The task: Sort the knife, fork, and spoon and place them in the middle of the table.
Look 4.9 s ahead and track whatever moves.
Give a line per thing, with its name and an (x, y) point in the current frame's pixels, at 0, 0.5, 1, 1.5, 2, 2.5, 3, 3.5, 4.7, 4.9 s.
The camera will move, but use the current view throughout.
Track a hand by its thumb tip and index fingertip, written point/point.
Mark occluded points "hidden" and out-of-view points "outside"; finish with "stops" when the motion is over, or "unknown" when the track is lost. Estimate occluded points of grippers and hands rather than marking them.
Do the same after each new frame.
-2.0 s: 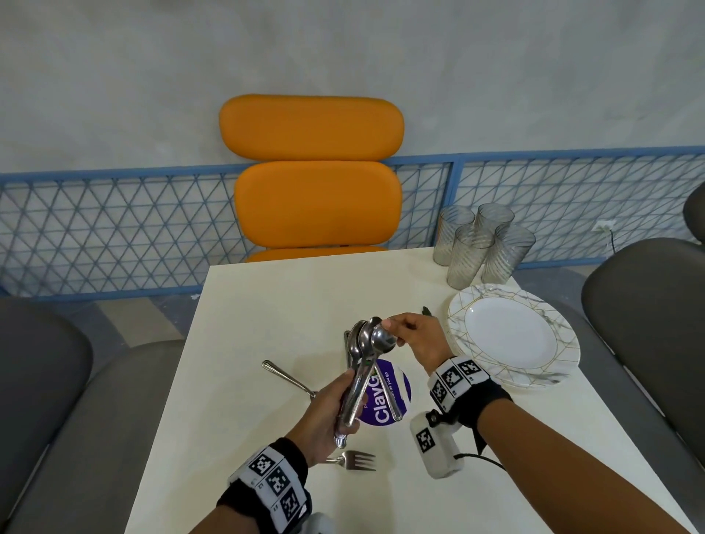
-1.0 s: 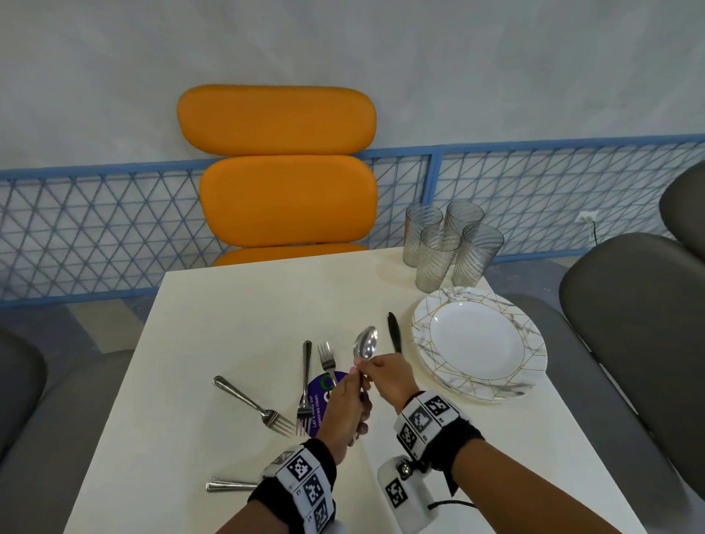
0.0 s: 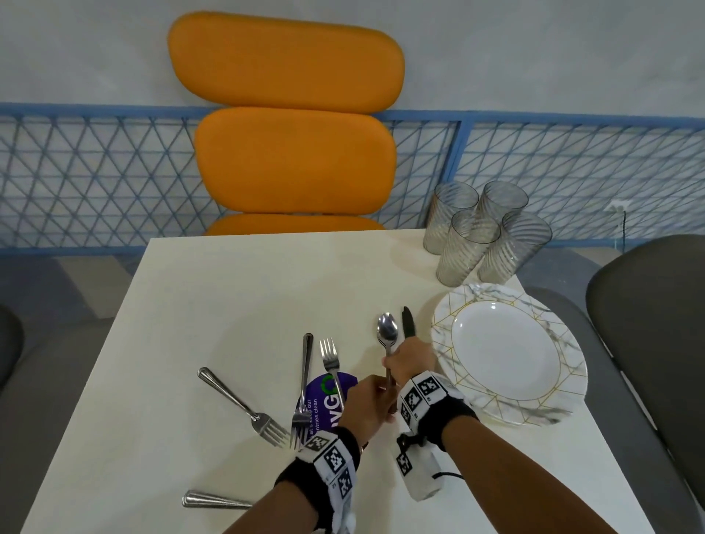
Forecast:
metal fork: (337, 381) (337, 381) (337, 381) (345, 379) (249, 389) (162, 419) (162, 388) hidden hidden hidden
metal fork: (304, 389) (304, 389) (299, 393) (271, 376) (231, 404) hidden hidden hidden hidden hidden
metal fork: (245, 406) (245, 406) (245, 406) (245, 406) (245, 406) (247, 407) (231, 379) (205, 416) (194, 438) (207, 444)
metal fork: (231, 503) (231, 503) (231, 503) (231, 503) (231, 503) (231, 503) (231, 503) (231, 503) (272, 478) (258, 435)
left hand: (396, 384)/(398, 391) (388, 382)/(390, 381) (323, 368)/(336, 370) (287, 397)/(285, 388) (247, 371)/(246, 380) (175, 389)/(181, 391) (182, 379)/(190, 382) (187, 399)/(213, 406) (186, 429)/(201, 436) (196, 437)/(214, 436)
right hand: (383, 358)/(395, 360) (394, 354)/(401, 351) (360, 357)/(367, 361) (339, 375)/(345, 381) (256, 375)/(251, 384) (261, 420)/(281, 409) (254, 351)/(252, 349) (223, 357)/(244, 341) (302, 461)/(299, 449) (294, 418)/(277, 409)

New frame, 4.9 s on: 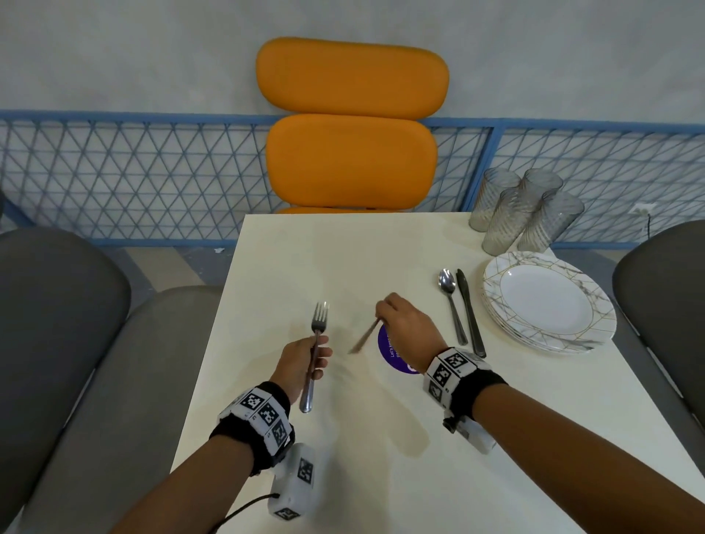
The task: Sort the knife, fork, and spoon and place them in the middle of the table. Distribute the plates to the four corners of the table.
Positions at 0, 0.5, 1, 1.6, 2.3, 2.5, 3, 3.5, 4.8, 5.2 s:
metal fork: (370, 331) (365, 346) (385, 338) (424, 299) (427, 294) (429, 295) stops
white marbled plate with gold lines: (548, 301) (548, 301) (548, 301) (548, 301) (548, 301) (548, 301) (548, 301) (541, 298) (390, 298) (380, 227)
left hand: (318, 339)/(329, 341) (366, 329)/(382, 337) (388, 320)/(404, 333) (432, 306)/(437, 319) (440, 314)/(437, 310) (436, 307)/(433, 306) (431, 307)/(424, 306) (504, 315)/(485, 298) (318, 287)/(313, 295) (216, 288)/(217, 297)
right hand: (393, 324)/(380, 318) (370, 327)/(362, 331) (393, 309)/(395, 329) (426, 284)/(441, 297) (431, 295)/(433, 299) (434, 295)/(432, 296) (431, 279)/(442, 276) (571, 278)/(563, 276) (457, 272)/(455, 273) (422, 246)/(421, 247)

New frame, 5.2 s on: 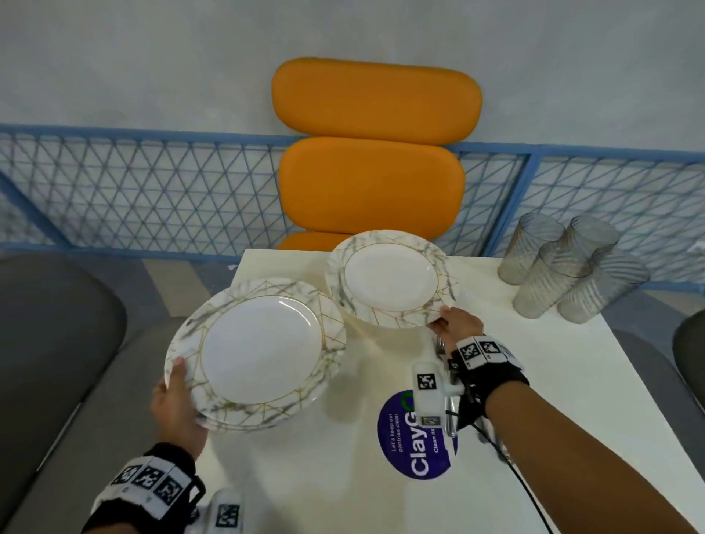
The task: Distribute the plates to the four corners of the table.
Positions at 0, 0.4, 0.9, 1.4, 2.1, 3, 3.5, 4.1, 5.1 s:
white marbled plate with gold lines: (391, 277) (385, 290) (390, 296) stops
white marbled plate with gold lines: (259, 350) (256, 360) (253, 368) (236, 398) (237, 476) stops
white marbled plate with gold lines: hidden hidden hidden hidden outside (138, 430) (345, 481) outside outside
white marbled plate with gold lines: hidden hidden hidden hidden hidden hidden hidden outside (476, 511)
left hand: (184, 359)/(189, 363) (180, 363)/(191, 364) (175, 371)/(189, 369) (124, 413)/(136, 409) outside outside outside outside (370, 468)/(406, 461)
right hand: (439, 308)/(438, 306) (404, 324)/(417, 330) (409, 339)/(417, 342) (329, 368)/(333, 363) (316, 440)/(312, 442) (322, 457)/(327, 448) outside/(454, 530) outside (620, 533)/(595, 524)

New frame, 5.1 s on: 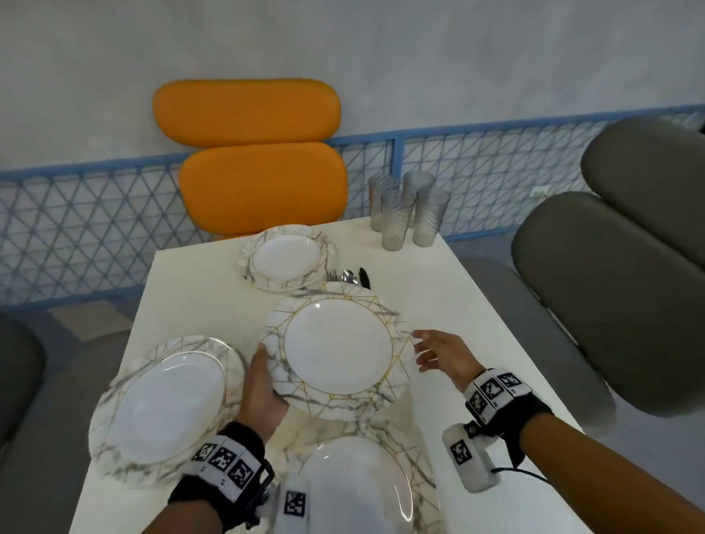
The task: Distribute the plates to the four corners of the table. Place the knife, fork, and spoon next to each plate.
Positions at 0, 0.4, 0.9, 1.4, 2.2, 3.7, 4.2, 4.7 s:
white marbled plate with gold lines: (337, 349) (435, 325) (455, 322) stops
metal table knife: (365, 280) (365, 280) (365, 280) (365, 280) (368, 291) (388, 309) (394, 299) (342, 325)
metal table knife: hidden hidden hidden hidden hidden (370, 306) (379, 308) (331, 325)
left hand: (263, 342)/(289, 335) (375, 322)/(383, 326) (405, 330)/(410, 334) (402, 334)/(392, 329) (332, 375)/(343, 365) (382, 329)/(374, 336) (383, 330)/(384, 339) (341, 358)/(346, 373)
right hand: (424, 337)/(412, 338) (506, 323)/(494, 317) (517, 310)/(505, 308) (512, 310)/(515, 310) (374, 306)/(372, 311) (381, 315)/(389, 316) (390, 310)/(396, 315) (340, 328)/(333, 330)

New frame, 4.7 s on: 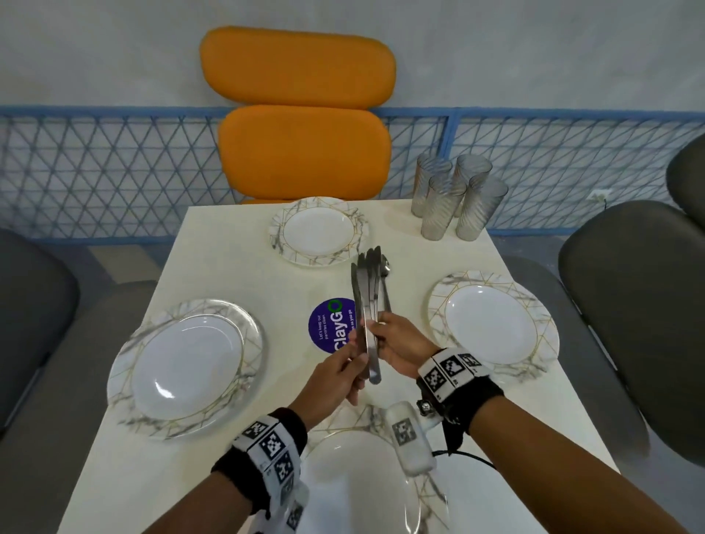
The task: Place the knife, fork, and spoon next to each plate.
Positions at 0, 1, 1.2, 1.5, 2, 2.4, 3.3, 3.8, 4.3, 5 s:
metal table knife: (372, 316) (356, 348) (360, 351) (362, 362) (423, 337) (480, 458) (464, 512) (456, 506) stops
metal table knife: hidden hidden hidden hidden hidden hidden (326, 394) (336, 398) (272, 415) (191, 456)
metal table knife: (359, 314) (355, 360) (352, 354) (346, 355) (312, 373) (308, 388) (315, 387) (327, 389) (255, 400) (52, 395)
left hand: (365, 351)/(368, 367) (367, 348)/(381, 358) (365, 346)/(382, 361) (364, 347)/(374, 363) (324, 356)/(330, 367) (313, 381)/(323, 381) (326, 389)/(332, 397) (339, 393)/(343, 400) (265, 414)/(271, 418) (58, 408)/(65, 415)
right hand: (368, 319)/(360, 319) (363, 361)/(354, 364) (367, 364)/(352, 362) (367, 366)/(357, 370) (422, 352)/(424, 361) (489, 473)/(487, 483) (472, 525)/(478, 522) (438, 417)/(434, 422) (309, 359)/(305, 368) (239, 441)/(229, 443)

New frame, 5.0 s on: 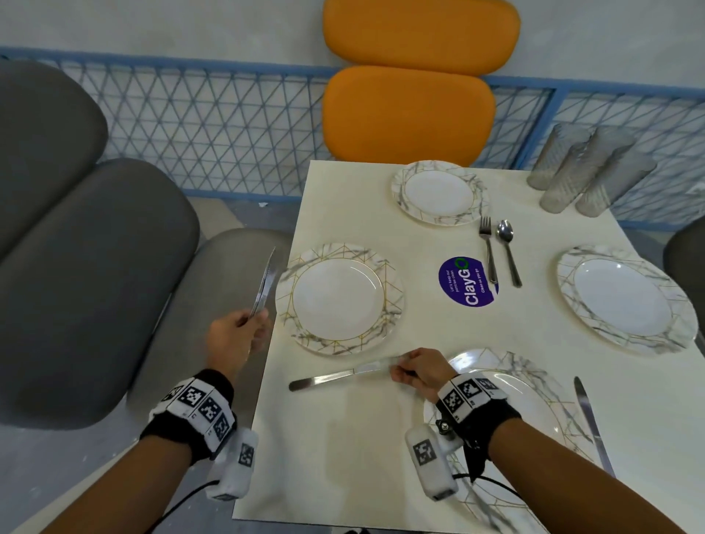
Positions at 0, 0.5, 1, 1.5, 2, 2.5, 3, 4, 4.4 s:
metal table knife: (347, 373) (333, 373) (331, 370) (361, 375) (361, 375) (361, 375) (361, 375) hidden hidden
metal table knife: hidden hidden (294, 296) (333, 299) (420, 257) (448, 218) (405, 207) (379, 193) (381, 193)
metal table knife: (259, 302) (274, 301) (284, 299) (329, 291) (409, 250) (389, 227) (395, 221) (371, 174) (374, 174)
left hand: (265, 313)/(266, 320) (278, 302)/(287, 304) (290, 303)/(298, 305) (331, 293)/(334, 309) (418, 263)/(417, 274) (403, 235)/(399, 244) (410, 215)/(407, 220) (381, 185)/(377, 184) (382, 174)/(379, 180)
right hand: (400, 364)/(399, 363) (380, 362)/(389, 370) (383, 359)/(398, 356) (385, 317)/(385, 322) (413, 301)/(422, 302) (479, 233)/(480, 236) (416, 190)/(421, 200) (422, 229)/(416, 227) (419, 224)/(411, 227)

